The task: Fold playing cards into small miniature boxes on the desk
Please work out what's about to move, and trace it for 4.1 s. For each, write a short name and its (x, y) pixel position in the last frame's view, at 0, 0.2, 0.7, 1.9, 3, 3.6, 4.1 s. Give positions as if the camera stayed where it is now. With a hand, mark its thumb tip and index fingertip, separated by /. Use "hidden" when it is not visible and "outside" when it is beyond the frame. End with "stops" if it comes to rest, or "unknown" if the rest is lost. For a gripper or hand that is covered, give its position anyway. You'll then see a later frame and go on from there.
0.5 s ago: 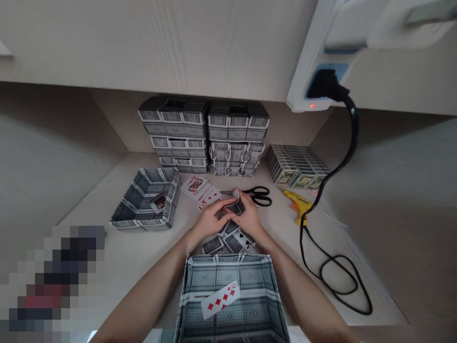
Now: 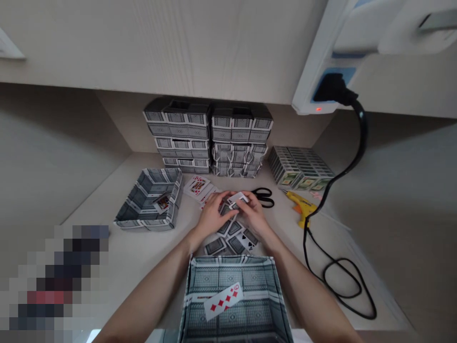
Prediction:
left hand: (236, 212)/(231, 194) (234, 211)/(231, 197) (231, 208)/(230, 196) (231, 205)/(230, 201) (229, 204)/(225, 211) (230, 203)/(228, 206) (228, 200)/(226, 207)
right hand: (238, 202)/(240, 195) (237, 203)/(238, 196) (237, 203)/(237, 195) (235, 205)/(236, 200) (234, 205)/(234, 206) stops

